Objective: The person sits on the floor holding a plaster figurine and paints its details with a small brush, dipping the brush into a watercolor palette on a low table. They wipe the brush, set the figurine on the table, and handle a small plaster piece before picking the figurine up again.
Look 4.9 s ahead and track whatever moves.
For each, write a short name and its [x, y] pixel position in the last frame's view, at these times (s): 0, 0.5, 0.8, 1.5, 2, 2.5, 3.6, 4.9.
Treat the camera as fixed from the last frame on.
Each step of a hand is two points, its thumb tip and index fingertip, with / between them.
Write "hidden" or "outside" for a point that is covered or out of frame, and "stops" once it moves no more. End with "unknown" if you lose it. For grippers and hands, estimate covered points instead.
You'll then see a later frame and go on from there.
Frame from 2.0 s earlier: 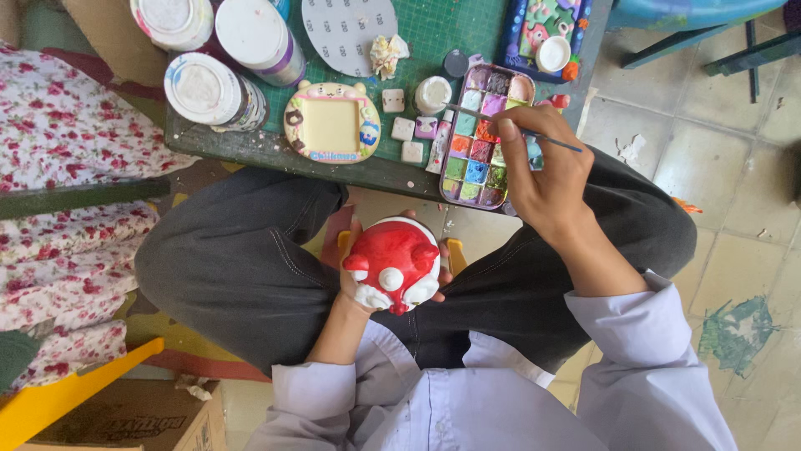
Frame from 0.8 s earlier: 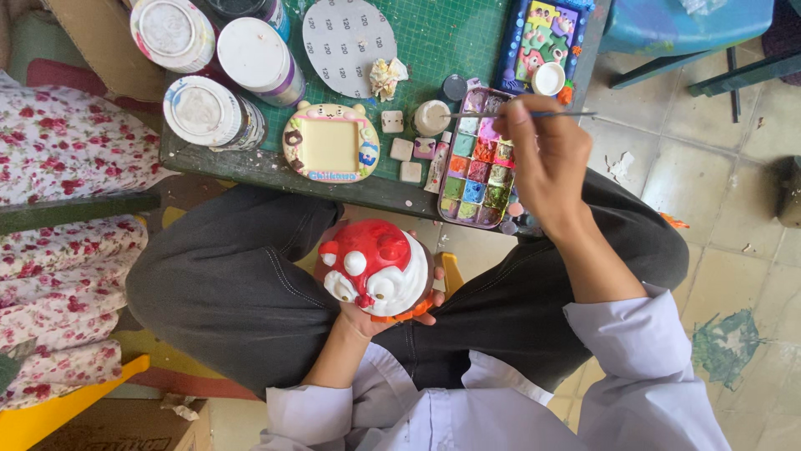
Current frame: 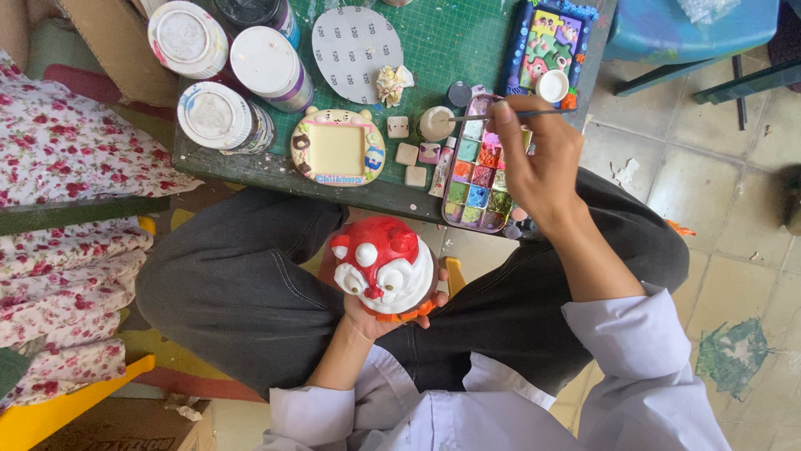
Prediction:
red and white lion figurine: [382, 268] [385, 266] [393, 269] [403, 267] [402, 266] [376, 253] [405, 299] [384, 270]
thin blue paintbrush: [507, 114] [538, 119] [473, 126] [518, 95] [458, 119] [591, 103] [624, 303] [553, 123]
left hand: [358, 246]/[424, 246] [370, 248]/[431, 252] [359, 239]/[431, 244] [369, 315]/[404, 244] [371, 320]/[381, 223] [327, 298]/[373, 220] [348, 332]/[407, 280] [333, 308]/[386, 254]
right hand: [501, 110]/[499, 109] [534, 113]/[524, 110] [461, 129]/[465, 120] [512, 86]/[502, 90] [444, 123]/[449, 115] [604, 91]/[576, 103] [617, 316]/[604, 280] [539, 115]/[545, 116]

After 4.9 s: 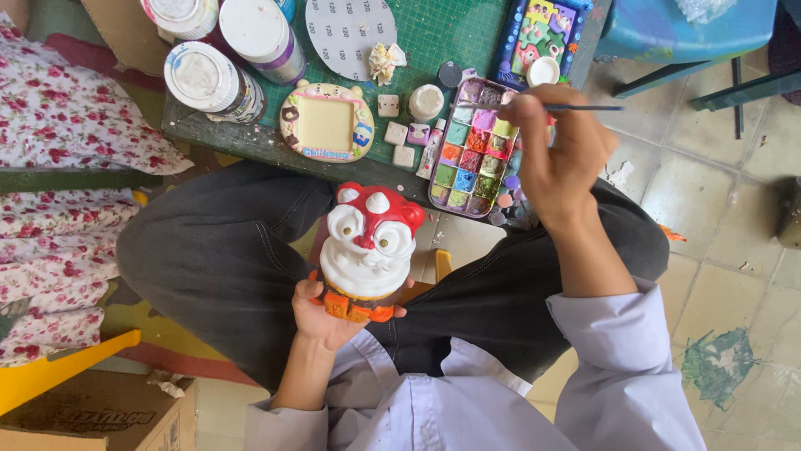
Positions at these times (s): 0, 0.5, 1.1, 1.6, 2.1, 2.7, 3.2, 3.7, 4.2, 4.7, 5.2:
red and white lion figurine: [369, 251] [370, 262] [373, 266] [373, 267] [374, 268] [373, 270] [375, 283] stops
thin blue paintbrush: [539, 106] [549, 244] [553, 251] [546, 249] [553, 252] [549, 250] [559, 304] [564, 307] [560, 308] stops
left hand: [315, 284]/[373, 235] [311, 292]/[372, 248] [312, 297]/[377, 255] [313, 299]/[374, 255] [314, 298]/[379, 257] [314, 301]/[377, 258] [315, 326]/[366, 265] [315, 327]/[365, 273] [316, 328]/[364, 272] [315, 329]/[363, 273] [313, 331]/[360, 277]
right hand: [526, 97]/[532, 99] [536, 242]/[531, 225] [532, 253]/[526, 229] [520, 246]/[520, 230] [522, 248]/[521, 231] [520, 250]/[522, 228] [547, 323]/[534, 287] [556, 328]/[533, 292] [544, 325]/[531, 288] stops

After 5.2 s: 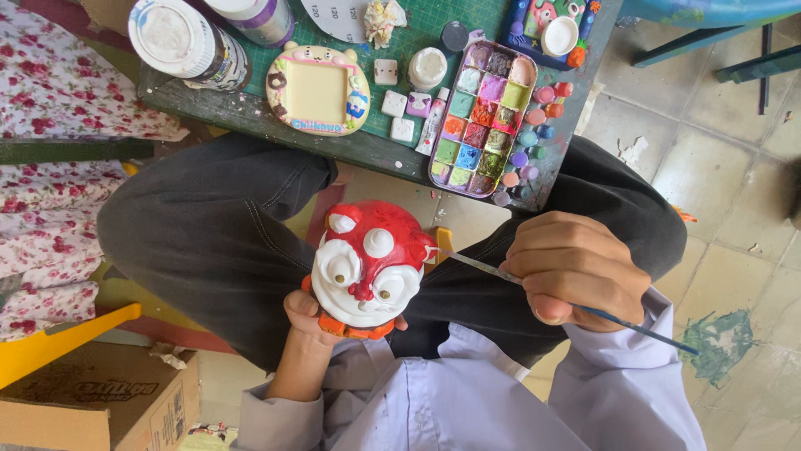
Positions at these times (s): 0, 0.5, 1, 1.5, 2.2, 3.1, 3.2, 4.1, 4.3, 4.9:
thin blue paintbrush: [563, 299] [572, 303] [562, 301] [572, 306] [576, 290] [540, 308] [548, 311] [541, 310] [538, 309] [536, 303]
left hand: [308, 312]/[356, 257] [306, 311]/[356, 263] [309, 313]/[358, 259] [310, 316]/[354, 261] [311, 316]/[363, 236] stops
right hand: [546, 320]/[535, 276] [561, 325]/[542, 282] [541, 322]/[533, 279] [559, 325]/[539, 285] [562, 308]/[550, 274] [512, 324]/[505, 282] [517, 332]/[509, 283] [510, 338]/[507, 281] [503, 332]/[503, 279] [504, 312]/[506, 277]

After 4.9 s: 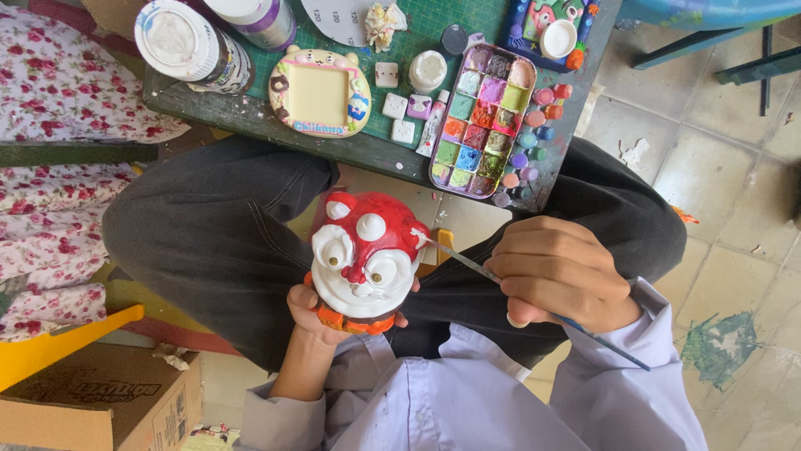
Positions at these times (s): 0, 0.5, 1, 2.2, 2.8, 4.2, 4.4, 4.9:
red and white lion figurine: [364, 262] [368, 238] [388, 208] [451, 141] [418, 157] [400, 202] stops
thin blue paintbrush: [536, 302] [587, 227] [566, 101] [525, 136] [536, 127] [601, 227] stops
left hand: [309, 303]/[361, 243] [312, 266]/[380, 222] [322, 240]/[390, 194] [371, 171]/[393, 110] [405, 213]/[321, 126] [390, 241]/[323, 175] stops
right hand: [503, 311]/[506, 276] [583, 231]/[574, 211] [581, 127]/[568, 104] [463, 221]/[497, 89] [452, 244]/[552, 95] [631, 225]/[584, 225] [629, 220]/[582, 221] [623, 221]/[580, 221]

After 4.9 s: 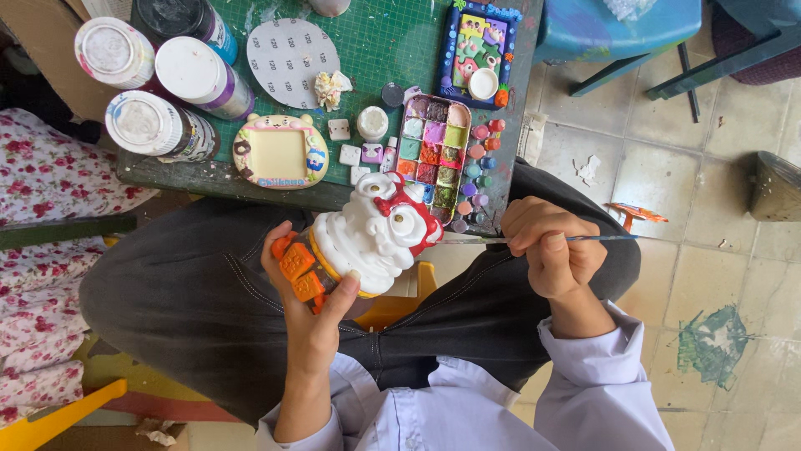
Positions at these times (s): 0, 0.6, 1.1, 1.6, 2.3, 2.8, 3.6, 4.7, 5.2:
thin blue paintbrush: [536, 239] [536, 240] [541, 241] [539, 238] [547, 234] [548, 237] [550, 250] [537, 257] [535, 270]
right hand: [554, 234]/[523, 238] [553, 232]/[522, 237] [564, 235]/[529, 238] [552, 232]/[521, 235] [567, 228]/[533, 230] [567, 234]/[532, 231] [570, 248]/[534, 244] [544, 265]/[519, 252] [546, 281]/[518, 262]

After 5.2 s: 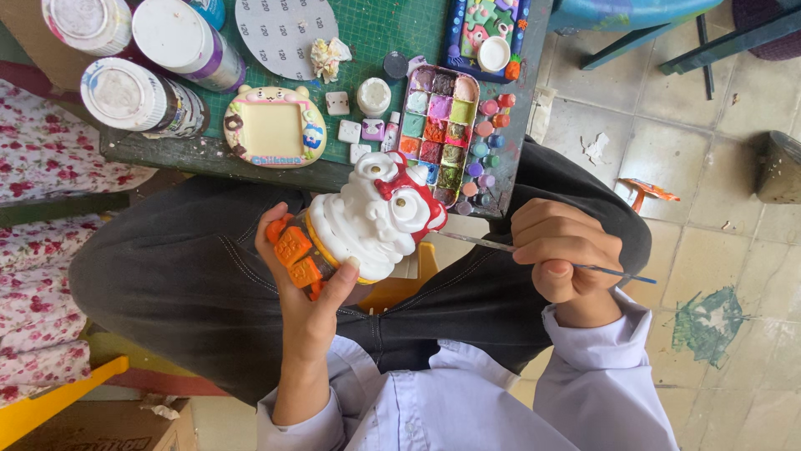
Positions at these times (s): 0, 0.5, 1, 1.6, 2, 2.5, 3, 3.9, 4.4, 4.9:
thin blue paintbrush: [546, 256] [552, 253] [548, 248] [545, 248] [559, 241] [551, 242] [557, 233] [559, 249] [541, 276] [539, 277]
right hand: [557, 268]/[527, 246] [568, 265]/[535, 241] [571, 267]/[524, 236] [558, 261]/[516, 234] [584, 257]/[538, 229] [564, 253]/[524, 231] [575, 241]/[538, 220] [578, 265]/[532, 238] [547, 307]/[513, 261] [540, 306]/[515, 261]

